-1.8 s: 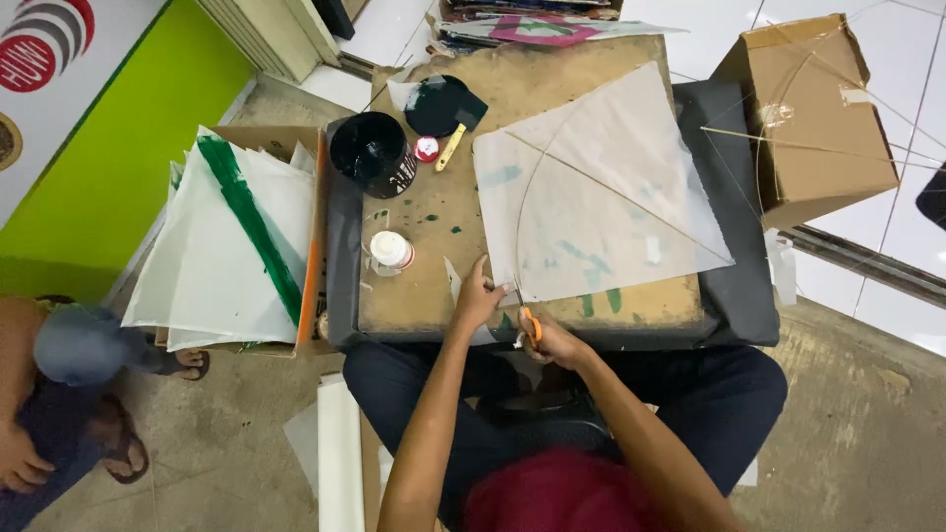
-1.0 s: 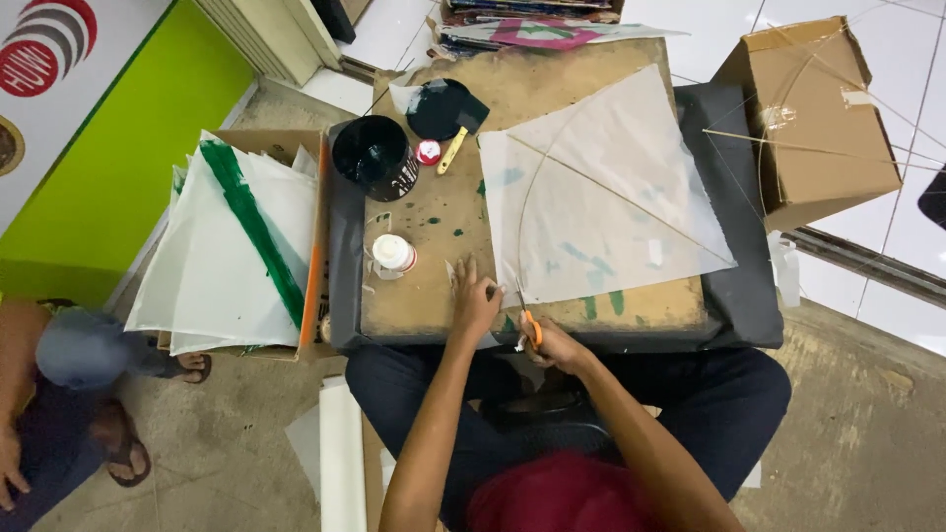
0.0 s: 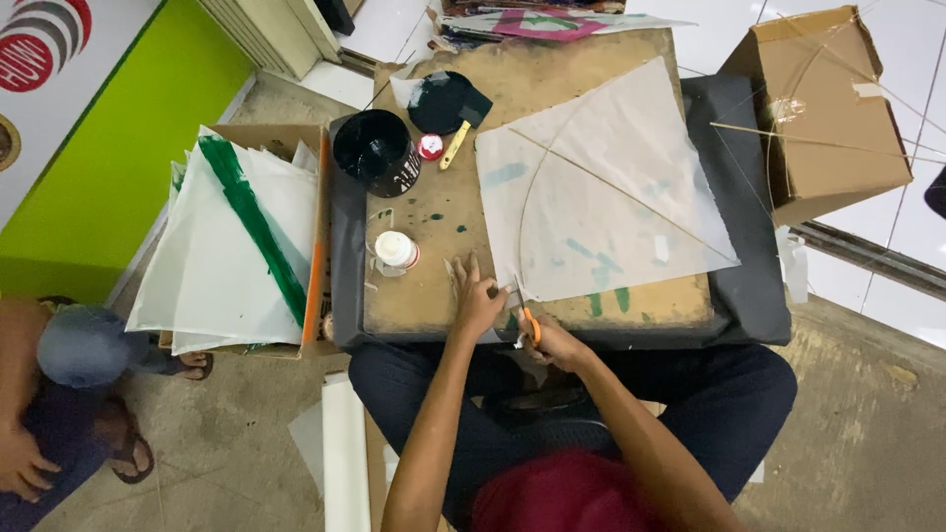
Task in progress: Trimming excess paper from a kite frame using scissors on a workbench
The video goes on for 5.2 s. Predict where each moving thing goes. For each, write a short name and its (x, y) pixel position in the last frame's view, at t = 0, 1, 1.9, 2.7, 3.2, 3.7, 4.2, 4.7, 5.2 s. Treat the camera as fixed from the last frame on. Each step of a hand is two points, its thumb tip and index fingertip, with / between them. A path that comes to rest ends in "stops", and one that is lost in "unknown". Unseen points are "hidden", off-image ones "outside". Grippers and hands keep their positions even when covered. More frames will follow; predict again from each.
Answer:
orange-handled scissors: (529, 318) (522, 315) (520, 316) (615, 244) (626, 221) (561, 313) (543, 319) (535, 319) (531, 316)
right hand: (513, 312)/(522, 345) (509, 312)/(519, 339) (504, 318)/(514, 339) (584, 242)/(598, 229) (595, 223)/(604, 212) (554, 300)/(562, 340) (537, 302)/(529, 341) (523, 304)/(527, 336) (517, 319)/(523, 338)

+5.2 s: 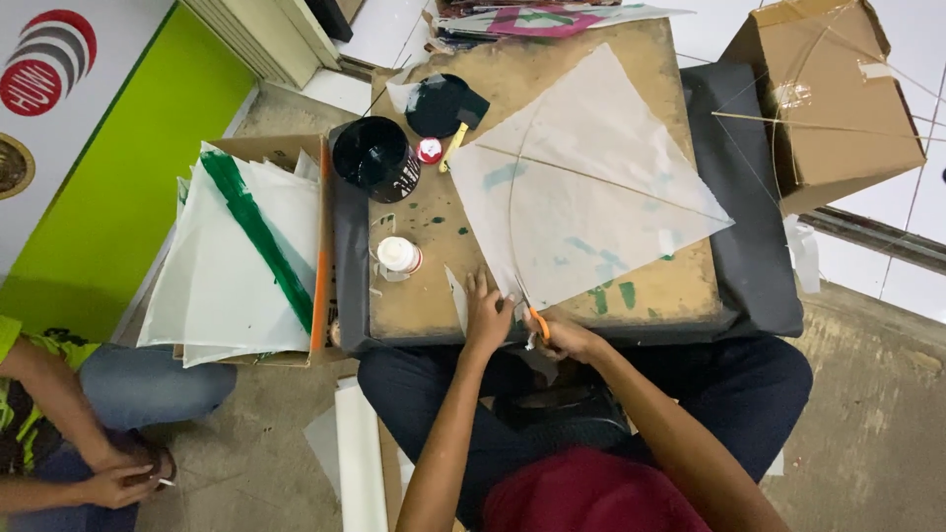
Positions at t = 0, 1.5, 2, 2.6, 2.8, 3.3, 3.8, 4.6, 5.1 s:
orange-handled scissors: (535, 316) (526, 318) (524, 317) (527, 316) (525, 314) (523, 315) (518, 311) stops
left hand: (512, 296)/(505, 307) (508, 301)/(499, 311) (507, 302)/(498, 313) (507, 304)/(498, 315) (507, 304)/(497, 316) (506, 304)/(496, 314) (507, 306)/(495, 319) (489, 276)/(485, 286) (490, 273)/(484, 287)
right hand: (521, 320)/(528, 339) (510, 328)/(525, 343) (509, 320)/(522, 341) (511, 314)/(526, 341) (507, 313)/(521, 338) (506, 321)/(535, 344) (498, 316)/(521, 338) (500, 319)/(526, 343) (497, 311)/(516, 337)

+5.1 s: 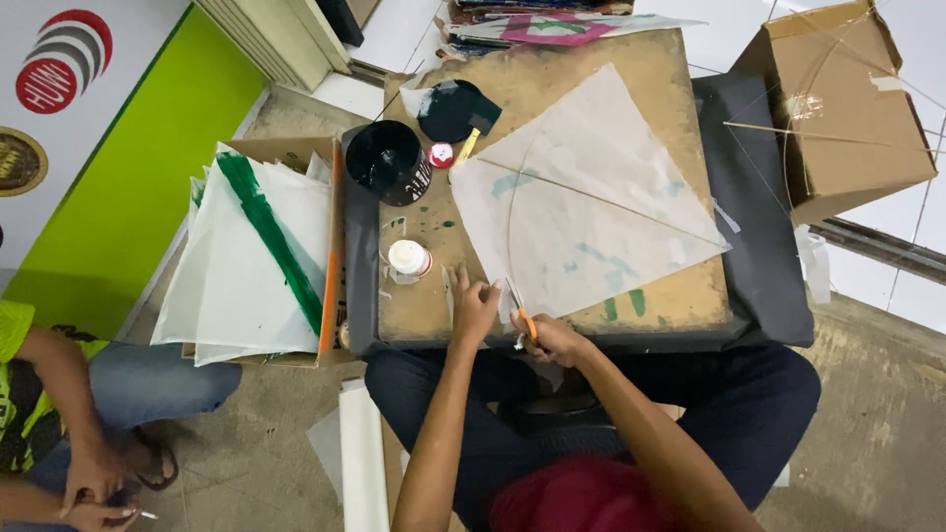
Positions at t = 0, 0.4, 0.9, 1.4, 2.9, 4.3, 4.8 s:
orange-handled scissors: (523, 315) (522, 314) (521, 314) (520, 315) (542, 329) (587, 290) (560, 315)
left hand: (500, 277)/(494, 291) (499, 283)/(492, 294) (498, 289)/(490, 298) (497, 289)/(492, 299) (499, 293)/(492, 306) (531, 306)/(510, 310) (521, 312)/(497, 297)
right hand: (506, 316)/(524, 342) (506, 321)/(525, 343) (505, 326)/(521, 342) (499, 318)/(521, 342) (522, 325)/(536, 357) (580, 292)/(581, 324) (545, 306)/(557, 345)

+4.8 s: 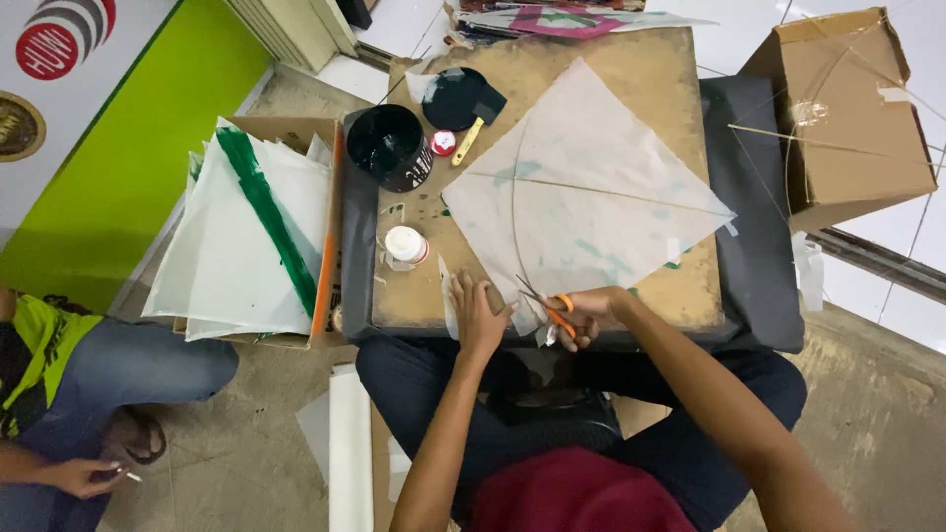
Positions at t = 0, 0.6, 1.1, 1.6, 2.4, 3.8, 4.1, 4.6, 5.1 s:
orange-handled scissors: (553, 309) (550, 310) (552, 311) (550, 309) (539, 301) (528, 301) stops
left hand: (514, 304)/(491, 288) (506, 301)/(495, 301) (513, 297)/(491, 289) (516, 292)/(502, 300) (510, 292)/(500, 303) (506, 293)/(497, 302) stops
right hand: (538, 299)/(548, 338) (535, 297)/(548, 335) (539, 299)/(545, 335) (537, 297)/(542, 332) (521, 284)/(535, 324) (522, 315)/(539, 327) (514, 317)/(542, 330) stops

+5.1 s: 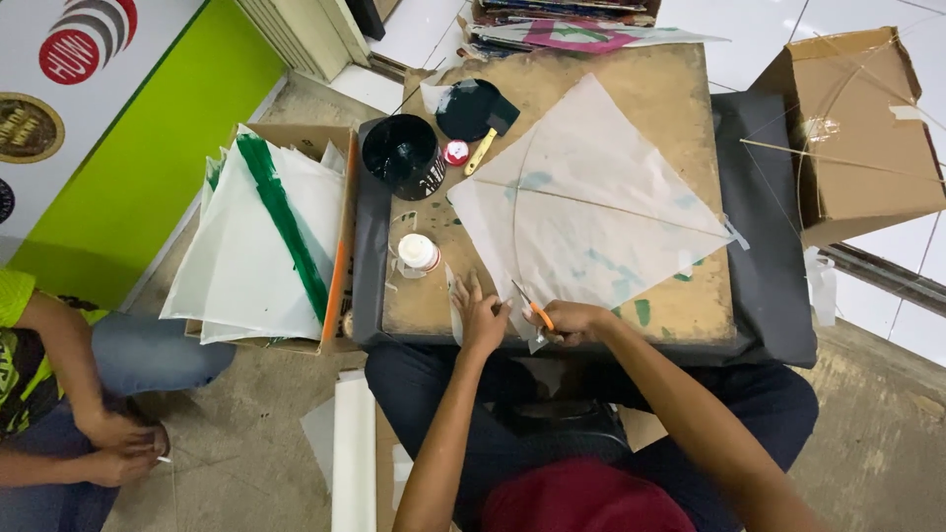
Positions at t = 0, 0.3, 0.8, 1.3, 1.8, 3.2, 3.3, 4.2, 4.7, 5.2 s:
left hand: (511, 299)/(503, 310) (513, 299)/(502, 314) (511, 301)/(500, 314) (509, 302)/(500, 314) (505, 268)/(494, 289) (495, 280)/(489, 280) (490, 282)/(490, 283) stops
right hand: (522, 320)/(547, 337) (527, 325)/(543, 332) (523, 327)/(539, 333) (518, 320)/(538, 331) (515, 323)/(542, 340) (513, 320)/(537, 338) (511, 316)/(536, 338) (504, 311)/(525, 334) (502, 306)/(529, 331) (501, 303)/(525, 329)

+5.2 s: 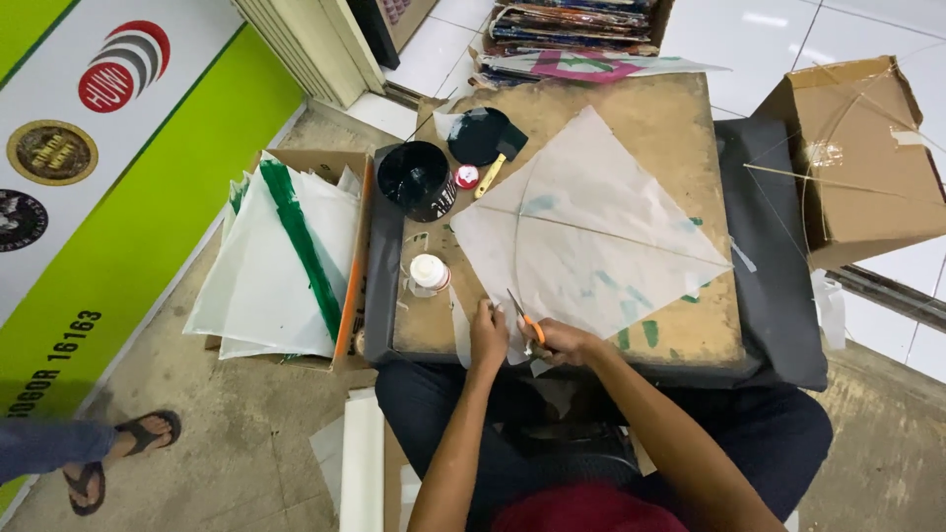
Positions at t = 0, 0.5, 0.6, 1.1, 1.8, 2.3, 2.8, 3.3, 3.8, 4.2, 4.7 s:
orange-handled scissors: (528, 321) (524, 320) (523, 320) (521, 317) (519, 316) (517, 315) (514, 314) (513, 310) (511, 308) (510, 312) (595, 270)
right hand: (510, 322)/(533, 348) (506, 322)/(529, 347) (504, 327)/(534, 351) (508, 326)/(530, 345) (499, 322)/(532, 341) (500, 322)/(521, 339) (495, 322)/(522, 343) (497, 320)/(520, 335) (494, 319)/(521, 333) (490, 322)/(516, 335) (580, 260)/(576, 276)

